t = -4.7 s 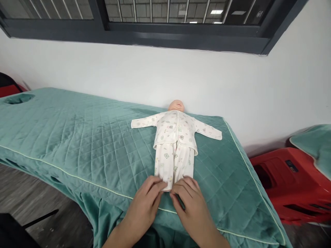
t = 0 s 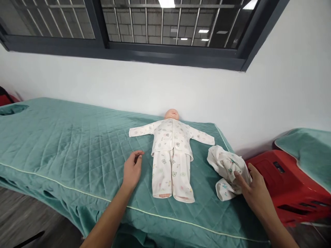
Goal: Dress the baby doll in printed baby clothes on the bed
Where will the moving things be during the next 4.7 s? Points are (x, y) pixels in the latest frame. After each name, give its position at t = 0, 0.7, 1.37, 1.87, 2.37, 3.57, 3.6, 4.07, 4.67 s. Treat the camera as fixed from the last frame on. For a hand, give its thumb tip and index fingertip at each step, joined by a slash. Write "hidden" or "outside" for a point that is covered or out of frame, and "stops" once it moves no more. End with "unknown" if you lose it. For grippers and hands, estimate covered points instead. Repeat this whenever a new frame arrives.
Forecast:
printed baby pants: (172, 174) (172, 174) (172, 174) (167, 162) (169, 170) stops
white baby garment with teal prints: (228, 172) (226, 170) (236, 171) stops
left hand: (141, 154)/(143, 152) (142, 156)/(143, 154) (158, 131)/(163, 132) (162, 124)/(166, 126) (143, 122)/(146, 120) (153, 116)/(155, 114) (156, 116)/(159, 114) (172, 118)/(175, 119) (172, 118)/(176, 117)
right hand: (235, 172)/(241, 162) (231, 177)/(238, 168) (189, 136)/(189, 135) unknown

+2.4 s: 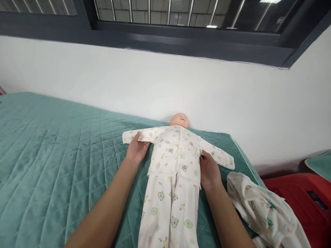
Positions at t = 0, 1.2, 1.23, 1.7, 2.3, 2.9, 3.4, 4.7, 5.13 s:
left hand: (138, 131)/(142, 129) (151, 127)/(154, 123) (156, 127)/(161, 124) (177, 130)/(182, 130) (177, 130)/(183, 128) (180, 133)/(183, 138) (185, 135)/(178, 141) (177, 150)/(178, 151) (177, 151)/(179, 150)
right hand: (201, 151)/(196, 147) (215, 154)/(224, 150) (212, 151)/(221, 147) (183, 134)/(182, 130) (180, 135)/(178, 130) (186, 135)/(186, 135) (185, 137)/(186, 136) (178, 149)/(178, 134) (178, 149)/(178, 135)

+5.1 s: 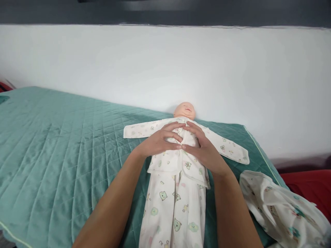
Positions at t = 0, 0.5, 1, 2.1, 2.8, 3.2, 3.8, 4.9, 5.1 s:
baby doll: (183, 132) (183, 132) (183, 132) (183, 132) (183, 132) (183, 135) (189, 136) (184, 138) (182, 135)
printed long-sleeve baby shirt: (182, 149) (183, 150) (182, 142) (181, 141) (149, 147) (147, 150) (153, 151) (217, 157) (228, 160)
left hand: (183, 146)/(184, 145) (186, 148)/(183, 146) (157, 116)/(157, 118) (147, 124)/(150, 120) (148, 124)/(148, 122) (147, 126)/(150, 121) (142, 131)/(146, 127) (208, 136)/(205, 136) (212, 140)/(210, 137)
right hand: (183, 144)/(183, 128) (184, 146)/(184, 144) (217, 129)/(208, 130) (215, 138)/(212, 132) (152, 126)/(152, 123) (154, 131)/(150, 125) (163, 124)/(160, 121) (210, 141)/(206, 130) (217, 138)/(216, 129)

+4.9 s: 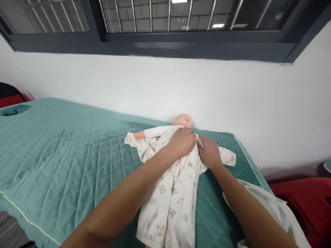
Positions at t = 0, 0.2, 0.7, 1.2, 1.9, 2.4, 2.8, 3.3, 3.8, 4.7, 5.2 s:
baby doll: (177, 141) (176, 140) (170, 138) (169, 137) (163, 134) (164, 136) (174, 138) stops
printed long-sleeve baby shirt: (202, 155) (205, 156) (201, 154) (199, 155) (195, 158) (197, 160) (199, 152) stops
printed baby pants: (170, 196) (170, 196) (170, 196) (170, 196) (170, 196) (170, 196) (170, 196) (170, 196) (163, 171) (163, 186) (164, 197)
left hand: (196, 140)/(195, 141) (202, 144)/(201, 142) (196, 142)/(198, 139) (198, 144)/(201, 143) (191, 138)/(194, 136) (193, 140)/(196, 136) (157, 131)/(159, 129) (162, 130)/(162, 127) (169, 131)/(169, 126) (169, 140)/(163, 148) (147, 161)/(153, 151)
right hand: (201, 146)/(198, 137) (207, 143)/(207, 136) (213, 145)/(212, 138) (213, 145)/(211, 138) (211, 143)/(213, 139) (217, 141)/(219, 139) (196, 143)/(195, 140) (188, 139)/(188, 139) (183, 139)/(188, 134) (183, 153)/(182, 153) (189, 158)/(187, 155)

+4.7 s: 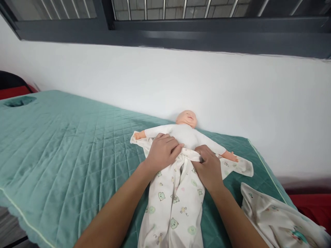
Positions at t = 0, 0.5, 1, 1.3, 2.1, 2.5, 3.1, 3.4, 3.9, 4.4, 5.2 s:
printed baby pants: (174, 198) (177, 206) (178, 209) (177, 205) (175, 201) (173, 200) (174, 207) (171, 209) (176, 219) outside hidden
left hand: (181, 144)/(173, 153) (155, 165)/(162, 155) (156, 168)/(159, 164) (158, 164)/(159, 162) (152, 179)/(152, 179) (155, 177)/(151, 173) (161, 220)/(157, 196) (160, 218)/(156, 210) outside/(160, 235) unknown
right hand: (195, 159)/(195, 159) (202, 165)/(199, 162) (199, 173)/(206, 181) (199, 185)/(200, 180) (195, 186)/(201, 191) (185, 192)/(196, 202) (185, 216)/(192, 226) outside/(181, 234) outside unknown

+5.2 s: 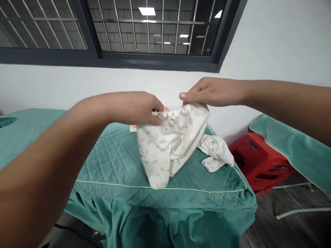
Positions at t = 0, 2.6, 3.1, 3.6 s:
baby doll: hidden (125, 122) (113, 121) (113, 121)
printed baby pants: (170, 141) (129, 148) (129, 148) (135, 157)
left hand: (157, 106)/(148, 107) (114, 122)/(119, 127) (100, 121)/(103, 127) (126, 157)/(139, 150)
right hand: (190, 79)/(194, 98) (131, 107)/(140, 106) (136, 110)/(139, 115) unknown

